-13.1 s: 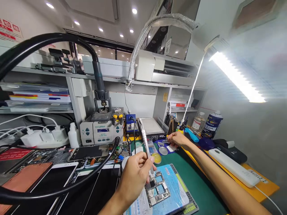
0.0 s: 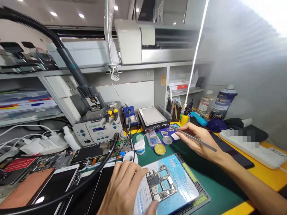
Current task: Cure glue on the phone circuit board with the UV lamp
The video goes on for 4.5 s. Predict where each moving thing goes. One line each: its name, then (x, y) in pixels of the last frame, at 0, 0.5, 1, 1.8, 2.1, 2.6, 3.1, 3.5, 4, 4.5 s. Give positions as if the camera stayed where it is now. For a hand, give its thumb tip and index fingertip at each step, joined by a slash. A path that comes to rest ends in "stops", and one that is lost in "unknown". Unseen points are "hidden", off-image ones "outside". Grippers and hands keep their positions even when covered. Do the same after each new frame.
metal tweezers: (196, 139) (200, 170) (202, 174) stops
round silver tin lid: (167, 140) (167, 140) (163, 137) (154, 151) (154, 151) (157, 151) (155, 153) (154, 151) (154, 153) (153, 156)
round tin of yellow flux: (160, 149) (160, 149) (160, 149) (160, 149) (155, 153) (158, 152) (156, 154) (156, 154) (155, 155) (154, 158)
left hand: (149, 192)/(149, 172) (132, 175)/(134, 170) (124, 170)/(128, 168) (126, 172)/(129, 170) (127, 171)/(130, 170) (128, 174)/(131, 174) (129, 175)/(132, 174) (129, 176)/(133, 175) (131, 177)/(135, 175) (133, 180)/(137, 185)
right hand: (178, 134)/(179, 134) (188, 155)/(185, 150) (160, 140)/(158, 135) (159, 151)/(157, 145) (154, 151)/(152, 145) (157, 150)/(156, 144) (157, 156)/(156, 150) (155, 155)/(154, 148) (157, 155)/(157, 149) (155, 155)/(154, 148)

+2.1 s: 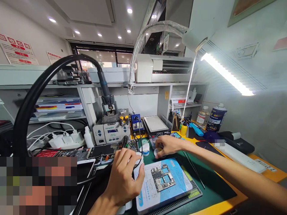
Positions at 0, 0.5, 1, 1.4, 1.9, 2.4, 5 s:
round silver tin lid: (157, 153) (160, 152) (159, 153) (159, 151) (159, 152) (158, 154) (185, 169)
round tin of yellow flux: (158, 155) (161, 155) (160, 155) (160, 155) (159, 154) (159, 156) (186, 172)
left hand: (140, 162)/(142, 161) (141, 164)/(143, 164) (141, 165)/(143, 164) (141, 166)/(144, 165) (143, 167)/(146, 165) (144, 168)/(147, 172) (105, 165)/(64, 196)
right hand: (157, 153)/(156, 149) (160, 153)/(159, 148) (159, 158)/(159, 154) (158, 157)/(157, 152) (160, 157)/(160, 153) (157, 157)/(157, 152) unknown

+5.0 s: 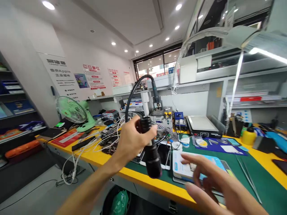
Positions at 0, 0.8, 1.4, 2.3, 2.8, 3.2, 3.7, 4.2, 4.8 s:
black UV flashlight: (150, 148) (233, 179) (218, 157) (224, 151) (223, 153) (223, 154) (222, 152) (214, 145) (211, 137)
left hand: (156, 126)/(144, 131) (259, 139)/(229, 142) (227, 120)/(215, 131) (222, 115)/(228, 126) (221, 116)/(227, 128) (221, 117)/(228, 129) (222, 116)/(226, 127) (211, 115)/(213, 123) (198, 120)/(198, 120)

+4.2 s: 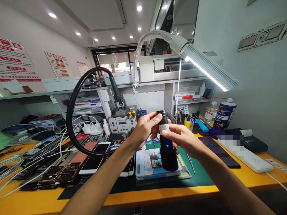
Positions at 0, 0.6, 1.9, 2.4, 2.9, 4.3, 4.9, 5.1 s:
black UV flashlight: (166, 141) (164, 134) (177, 140) (180, 143) (178, 157) (155, 135) (152, 135) (152, 135)
left hand: (163, 113)/(165, 121) (155, 118)/(156, 118) unknown
right hand: (160, 131)/(162, 138) (159, 126)/(161, 132) (176, 141)/(172, 138) (179, 143)/(176, 141) (175, 131)/(169, 142) (150, 135)/(155, 142) (147, 130)/(153, 138) (145, 131)/(153, 138)

